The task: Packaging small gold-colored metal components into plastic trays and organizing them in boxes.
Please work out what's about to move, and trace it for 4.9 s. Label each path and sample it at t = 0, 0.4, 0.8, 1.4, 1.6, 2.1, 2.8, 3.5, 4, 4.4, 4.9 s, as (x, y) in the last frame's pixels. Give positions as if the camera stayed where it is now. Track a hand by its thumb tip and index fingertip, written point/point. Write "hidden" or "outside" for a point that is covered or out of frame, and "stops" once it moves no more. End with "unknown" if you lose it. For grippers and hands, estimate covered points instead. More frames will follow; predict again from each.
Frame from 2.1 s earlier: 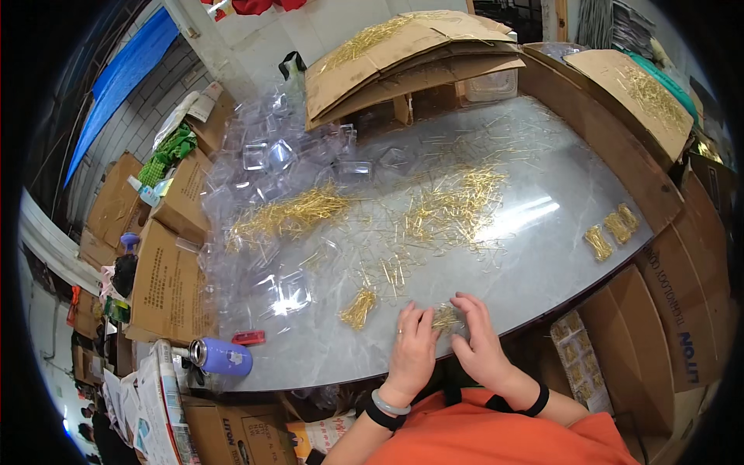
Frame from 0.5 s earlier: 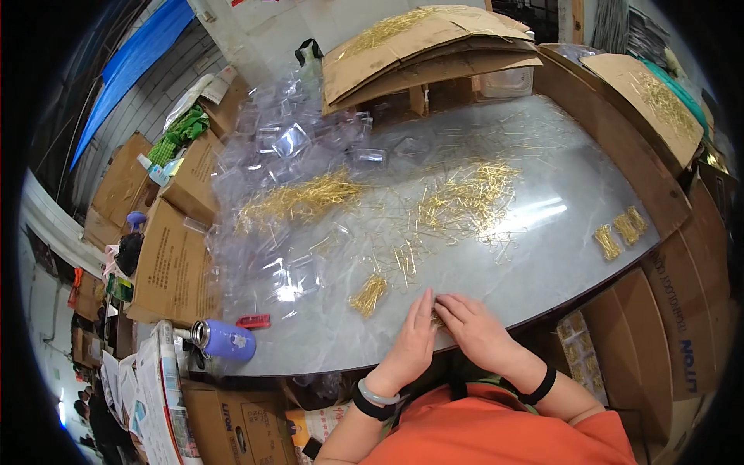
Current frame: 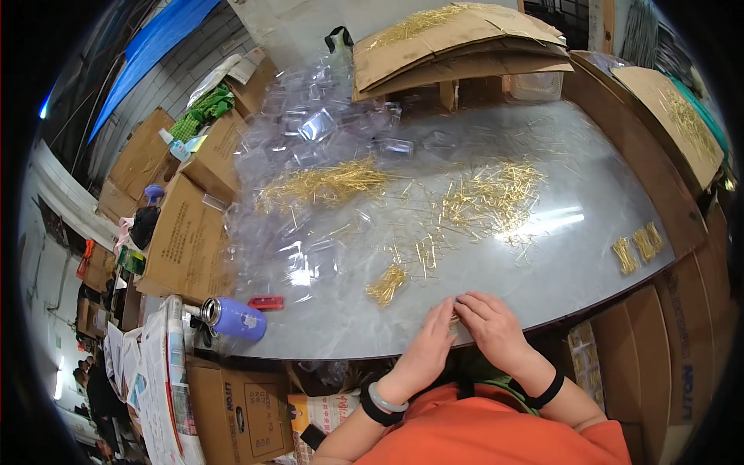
small bunch of gold pins: (455, 317) (450, 318) (453, 317) (452, 319) (445, 355) hidden hidden hidden hidden hidden hidden
clear plastic tray of gold pins: (387, 285) (387, 285) (387, 285) (440, 375) (441, 368) (432, 353) (449, 315) (441, 316) (441, 317) (463, 303) (470, 300)
left hand: (451, 336)/(450, 299) (442, 323)/(440, 299) (369, 296)/(374, 303) (417, 376)/(421, 380) (421, 371)/(426, 375) (416, 349)/(420, 349) (449, 334)/(433, 301) (448, 334)/(410, 300) (443, 352)/(415, 298) (437, 341)/(413, 293) (464, 319)/(456, 281)
right hand: (471, 323)/(460, 303) (471, 322)/(462, 304) (475, 322)/(464, 306) (472, 322)/(461, 307) (464, 351)/(450, 337) (456, 350)/(440, 335) (458, 334)/(465, 294) (437, 327)/(453, 283) (439, 332)/(441, 297) (453, 323)/(462, 282) (465, 322)/(480, 264)

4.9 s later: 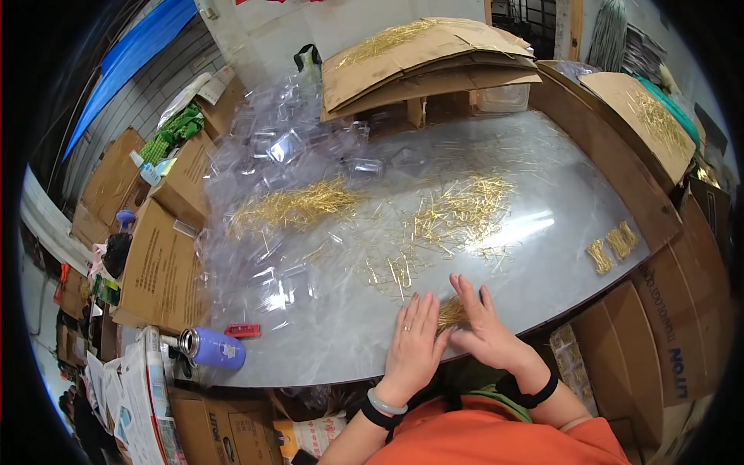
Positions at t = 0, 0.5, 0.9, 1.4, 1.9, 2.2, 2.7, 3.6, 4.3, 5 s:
clear plastic tray of gold pins: (450, 315) (461, 311) (457, 315) (517, 295) (590, 269) (589, 267) (595, 271) (581, 297) stops
clear plastic tray of gold pins: (599, 257) (599, 257) (599, 257) (599, 257) (599, 257) (599, 257) (602, 258) (570, 265) stops
left hand: (445, 334)/(434, 297) (437, 334)/(429, 303) (445, 335)/(435, 301) (449, 341)/(427, 300) (450, 342)/(425, 301) (447, 342)/(426, 303) (441, 340)/(426, 305) (545, 308)/(549, 282) (548, 303)/(548, 281) (555, 301)/(546, 262)
right hand: (447, 337)/(457, 279) (456, 294)/(460, 264) (463, 291)/(461, 268) (532, 284)/(539, 264) (600, 278)/(605, 276) (597, 271)/(592, 275) (595, 274)/(589, 276) (561, 282)/(560, 291) stops

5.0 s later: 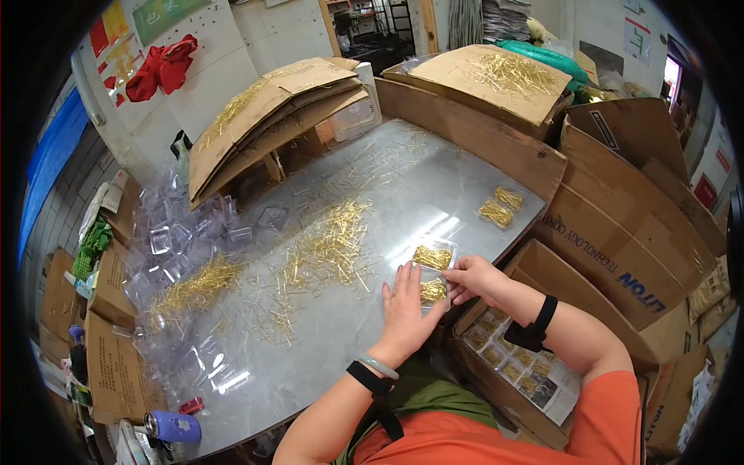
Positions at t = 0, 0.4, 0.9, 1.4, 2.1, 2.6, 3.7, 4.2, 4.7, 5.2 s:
clear plastic tray of gold pins: (431, 291) (427, 293) (423, 288) (423, 287) (553, 356) (531, 415) stops
clear plastic tray of gold pins: (432, 257) (433, 258) (432, 257) (435, 256) (563, 329) (542, 397) stops
clear plastic tray of gold pins: (495, 213) (495, 213) (495, 213) (495, 213) (495, 213) (495, 213) (495, 213) (490, 214) (514, 229) (557, 374)
clear plastic tray of gold pins: (508, 198) (508, 198) (508, 198) (508, 198) (508, 198) (508, 198) (508, 198) (504, 196) (524, 207) (566, 355)
left hand: (437, 298)/(414, 265) (425, 267)/(416, 245) (394, 266)/(392, 250) (356, 350)/(348, 327) (315, 355)/(311, 335) (307, 351)/(301, 333) (337, 357)/(328, 338) (344, 358)/(333, 340) (341, 356)/(331, 338) (317, 353)/(310, 337)
right hand: (441, 272)/(444, 280) (440, 273)/(442, 280) (443, 269)/(443, 279) (444, 269)/(444, 278) (567, 344)/(567, 350) (544, 410)/(542, 413) (523, 215)/(522, 224) (506, 206)/(506, 214) (531, 224)/(532, 230) (569, 368)/(569, 373)

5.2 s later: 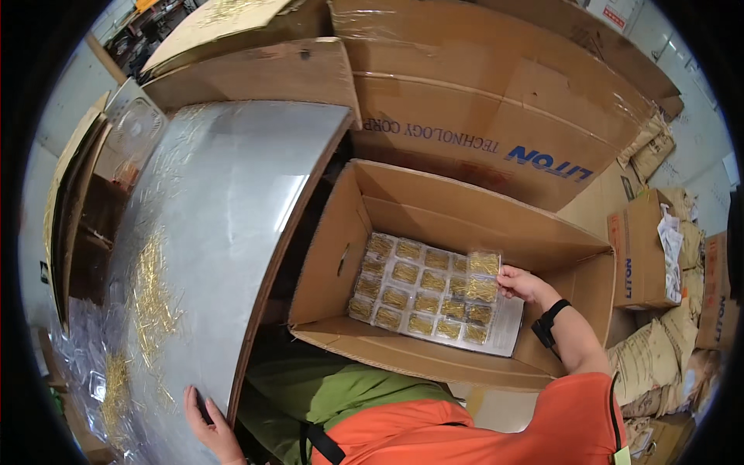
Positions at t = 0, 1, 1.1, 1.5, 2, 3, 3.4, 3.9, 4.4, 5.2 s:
loose bunch of gold pins: (162, 394) (162, 394) (162, 394) (162, 394) (157, 394) (177, 419) (176, 422) (176, 422) (185, 427) (197, 414)
left hand: (205, 402)/(191, 389) (196, 405)/(184, 392) (198, 403)/(185, 389) (216, 396)/(202, 385) (212, 433)/(195, 427) (229, 416)/(195, 407) (222, 412)/(190, 408) (222, 411)/(189, 411) (227, 436)/(190, 423) (216, 417)/(184, 409)
right hand: (495, 276)/(498, 281) (496, 286)/(498, 291) (502, 282)/(504, 287) (397, 271)/(395, 264) (174, 387)/(157, 369) (192, 394)/(177, 389) (172, 388)/(171, 390) (176, 313)/(162, 316) (226, 433)/(187, 392) (160, 380)/(147, 345)

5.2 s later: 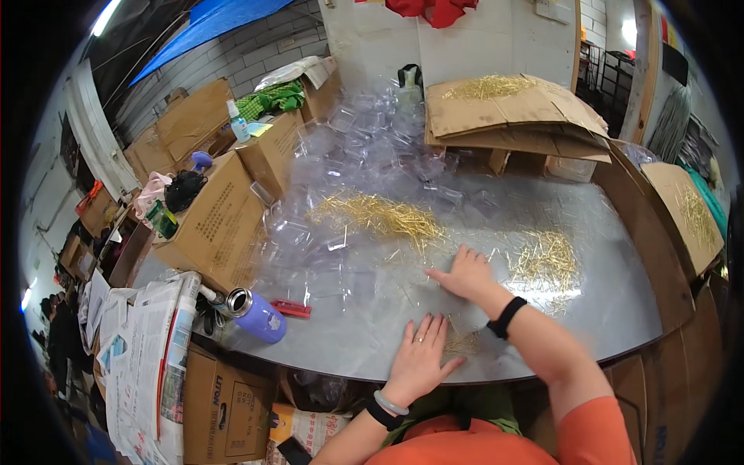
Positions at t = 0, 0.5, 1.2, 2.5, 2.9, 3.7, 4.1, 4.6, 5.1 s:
loose bunch of gold pins: (462, 339) (462, 339) (462, 339) (460, 341) (464, 345) (488, 349) (488, 348) (466, 351) (464, 346)
left hand: (457, 357)/(439, 320) (464, 358)/(440, 320) (461, 356)/(437, 319) (463, 364)/(449, 321) (454, 364)/(455, 326) (480, 365)/(485, 335) (480, 364)/(484, 325) (448, 374)/(449, 334) (456, 358)/(455, 330)
right hand: (435, 277)/(458, 254) (466, 318)/(457, 308) (450, 298)/(452, 297) (477, 350)/(479, 325) (457, 359)/(462, 313) (493, 356)/(494, 323) (488, 379)/(488, 321) (476, 371)/(479, 333) (472, 364)/(471, 338)

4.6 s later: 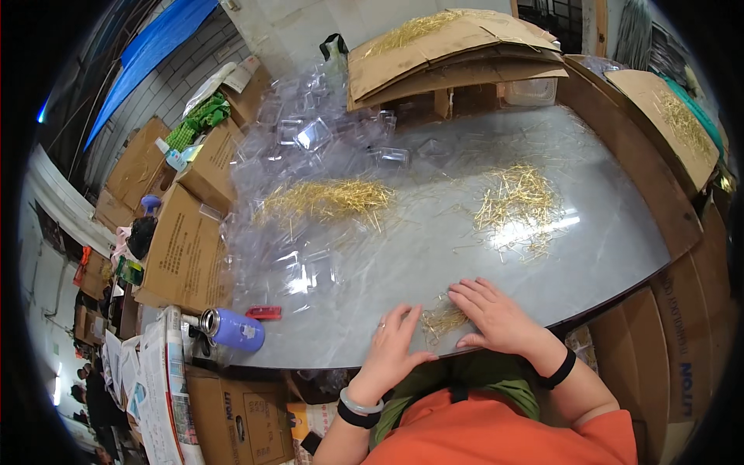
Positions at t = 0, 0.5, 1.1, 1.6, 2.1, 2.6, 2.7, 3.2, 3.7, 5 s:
loose bunch of gold pins: (441, 320) (437, 315) (449, 315) (467, 309) (465, 310) (463, 309) (463, 311) (466, 307) (469, 303) (472, 298)
empty clear plastic tray: (324, 270) (324, 270) (324, 270) (324, 270) (324, 270) (324, 270) (324, 270) (324, 270) (324, 272) (382, 313)
left hand: (430, 345)/(420, 304) (435, 327)/(427, 298) (440, 331)/(441, 302) (457, 336)/(455, 301) (456, 328)/(455, 297) (457, 330)/(455, 297) (456, 330)/(456, 296) (450, 327)/(451, 291) (350, 293)/(323, 265) (372, 325)/(362, 335)
right hand: (459, 337)/(454, 297) (453, 331)/(445, 304) (457, 330)/(451, 295) (478, 319)/(484, 287) (481, 317)/(472, 278) (473, 323)/(462, 289) (470, 330)/(464, 289) (467, 327)/(455, 299) (487, 306)/(478, 293) (490, 308)/(482, 289)

